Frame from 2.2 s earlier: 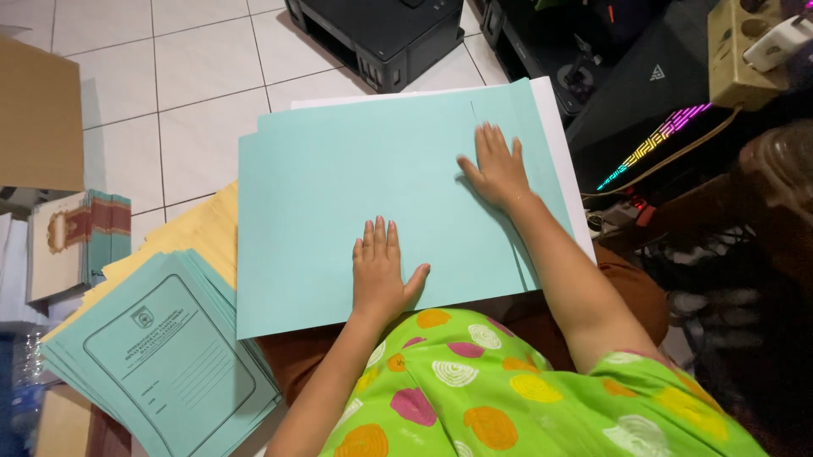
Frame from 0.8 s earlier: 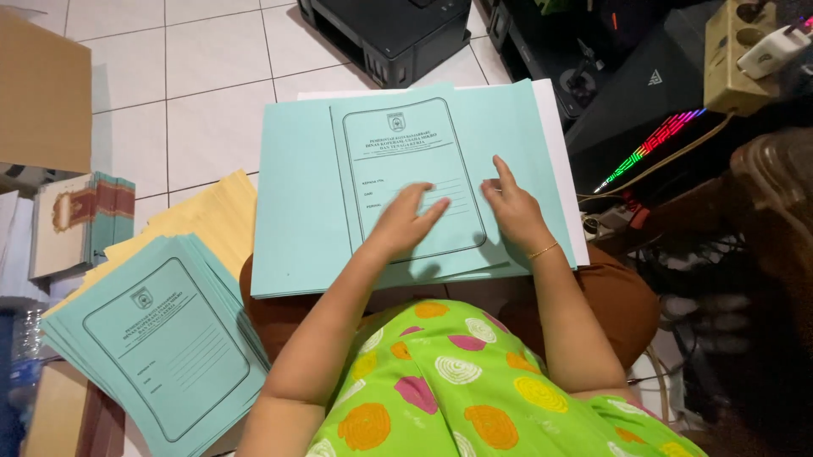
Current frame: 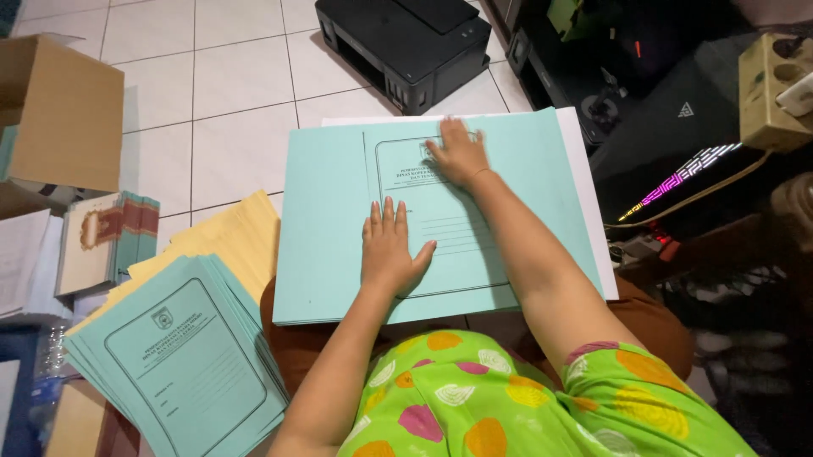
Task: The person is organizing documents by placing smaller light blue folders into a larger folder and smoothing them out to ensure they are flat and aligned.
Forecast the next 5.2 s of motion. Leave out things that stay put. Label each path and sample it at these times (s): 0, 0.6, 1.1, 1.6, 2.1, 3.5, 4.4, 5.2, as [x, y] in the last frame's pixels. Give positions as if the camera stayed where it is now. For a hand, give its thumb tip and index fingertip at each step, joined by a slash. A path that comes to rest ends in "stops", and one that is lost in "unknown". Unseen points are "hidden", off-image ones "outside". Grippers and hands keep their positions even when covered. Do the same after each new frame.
left hand: [435, 242]/[401, 208] [432, 241]/[400, 205] [417, 236]/[399, 207] [422, 236]/[401, 206] [411, 231]/[398, 203] [407, 187]/[372, 166] [429, 152]/[415, 127] [466, 265]/[471, 225]
right hand: [423, 141]/[442, 122] [471, 285]/[477, 249] [421, 163]/[414, 139] [483, 222]/[491, 196] [430, 255]/[423, 225] [484, 262]/[485, 228] stops

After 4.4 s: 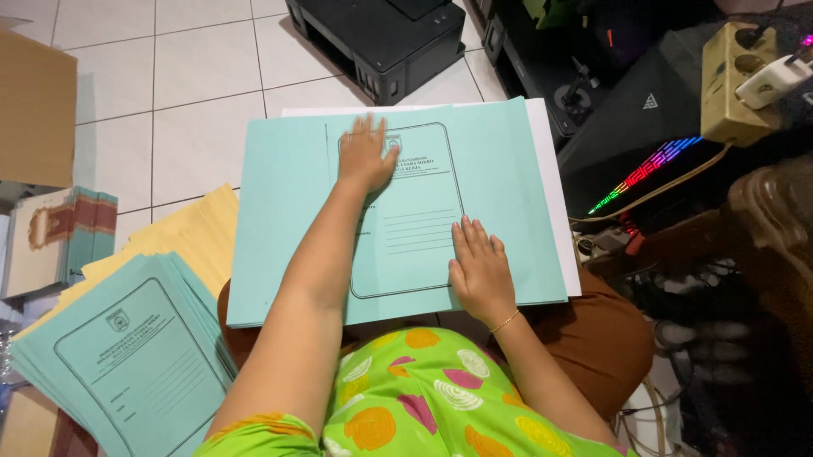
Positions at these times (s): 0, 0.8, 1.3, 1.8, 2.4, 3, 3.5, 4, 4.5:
light blue paper folder: [401, 209] [401, 211] [399, 208] [332, 214] [125, 368] [138, 367] [153, 358] stops
left hand: [398, 147]/[383, 122] [435, 261]/[440, 221] [389, 183]/[348, 163] [293, 302]/[232, 284] outside [170, 392]/[123, 394] [408, 242]/[378, 195] [409, 251]/[375, 210] [407, 252]/[373, 213]
right hand: [453, 259]/[453, 224] [452, 258]/[454, 224] [450, 257]/[451, 224] [389, 267]/[388, 232] [216, 384]/[206, 388] [250, 391]/[219, 366] [487, 259]/[514, 226] [466, 211]/[499, 187] [454, 147]/[481, 127]

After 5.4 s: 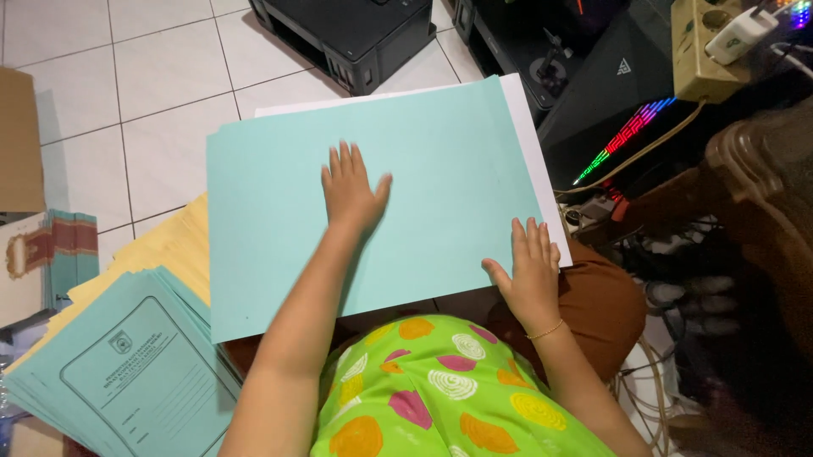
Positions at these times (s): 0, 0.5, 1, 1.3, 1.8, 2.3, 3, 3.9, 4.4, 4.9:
light blue paper folder: [375, 206] [361, 205] [359, 213] [363, 217] [323, 224] [377, 207] [388, 207] [383, 209] [392, 207] [385, 211]
left hand: [390, 177]/[354, 150] [406, 266]/[369, 228] [404, 268]/[365, 230] [285, 259]/[231, 247] [167, 292]/[169, 271] [423, 235]/[431, 202] [392, 238]/[355, 206] [384, 232]/[353, 205] [367, 237]/[355, 207] [366, 237]/[355, 207]
right hand: [482, 261]/[516, 221] [437, 177]/[460, 151] [432, 178]/[454, 146] [464, 268]/[480, 226] [434, 273]/[443, 228] [508, 198]/[475, 185] [372, 185]/[386, 146] [435, 277]/[440, 240] [374, 149]/[372, 126] [440, 222]/[446, 193]

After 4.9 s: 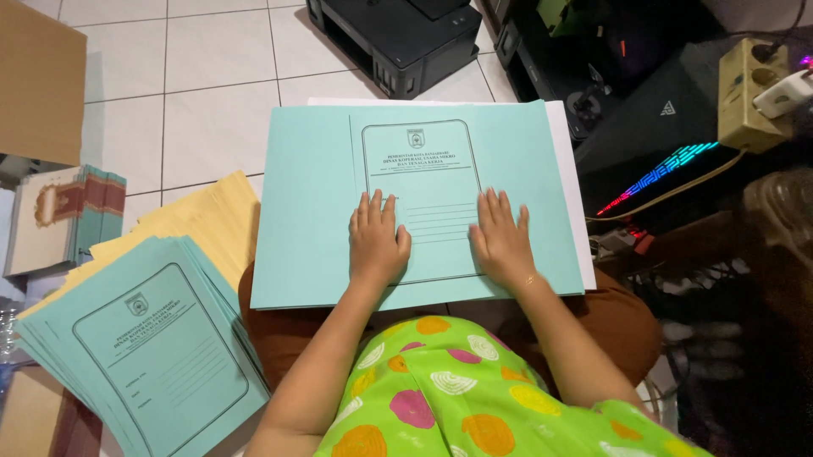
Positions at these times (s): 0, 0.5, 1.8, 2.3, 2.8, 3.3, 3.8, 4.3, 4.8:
left hand: [400, 228]/[391, 198] [400, 227]/[390, 197] [404, 188]/[369, 162] [452, 243]/[444, 210] [395, 137]/[365, 119] [445, 288]/[431, 244] [427, 151]/[413, 119] [405, 232]/[368, 207] [373, 278]/[348, 258]
right hand: [472, 224]/[480, 198] [404, 200]/[402, 171] [465, 246]/[467, 214] [466, 245]/[468, 214] [466, 247]/[469, 215] [467, 248]/[470, 216] [465, 250]/[468, 218] [467, 250]/[470, 219] [503, 252]/[505, 232]

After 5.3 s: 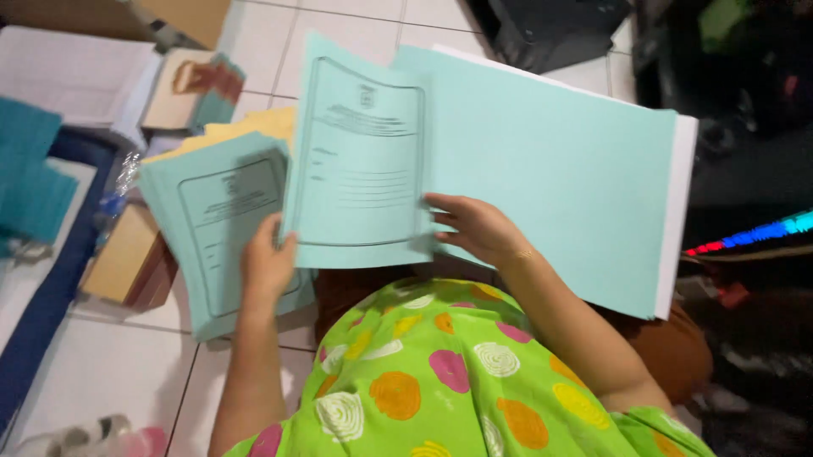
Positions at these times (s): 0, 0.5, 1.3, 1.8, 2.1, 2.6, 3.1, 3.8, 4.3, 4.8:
light blue paper folder: [361, 159] [223, 244] [251, 226] stops
light blue paper folder: [533, 178] [533, 178] [533, 178] [507, 165] [502, 166] [496, 163] [498, 169] [493, 165] [481, 172] [487, 169]
left hand: [291, 238]/[280, 220] [193, 327]/[180, 321] [483, 200]/[477, 150] [517, 206]/[493, 159] [510, 203]/[488, 157] [511, 199]/[475, 153] [527, 132]/[495, 95] [494, 227]/[470, 184] [491, 234]/[469, 189] [521, 193]/[486, 148]
right hand: [445, 201]/[427, 197] [261, 262]/[275, 258] [581, 223]/[594, 198] [565, 242]/[603, 222] [565, 166]/[599, 156] [569, 157]/[600, 142] [572, 258]/[621, 235] [565, 258]/[597, 221] [577, 99]/[604, 88] [553, 256]/[585, 226]

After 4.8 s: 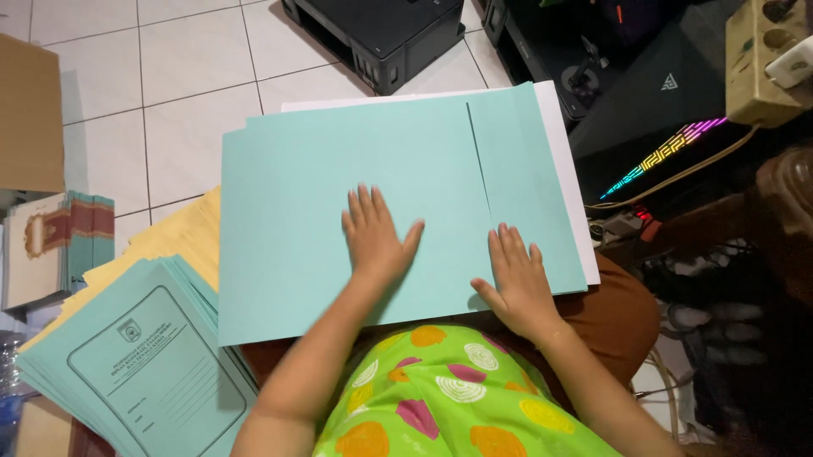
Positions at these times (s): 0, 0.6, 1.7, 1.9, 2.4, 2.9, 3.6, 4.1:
light blue paper folder: [379, 216] [378, 215] [409, 198] [410, 198] stops
left hand: [422, 225]/[374, 192] [351, 225]/[304, 205] [459, 262]/[452, 223] [420, 230]/[390, 194] [418, 248]/[383, 209] [420, 244]/[384, 209] [384, 238]/[379, 209] [391, 235]/[379, 209]
right hand: [470, 278]/[491, 234] [471, 280]/[493, 234] [490, 228]/[505, 185] [474, 238]/[484, 184] [348, 172]/[366, 138] [432, 174]/[447, 146] [387, 181]/[375, 156] [447, 170]/[451, 144]

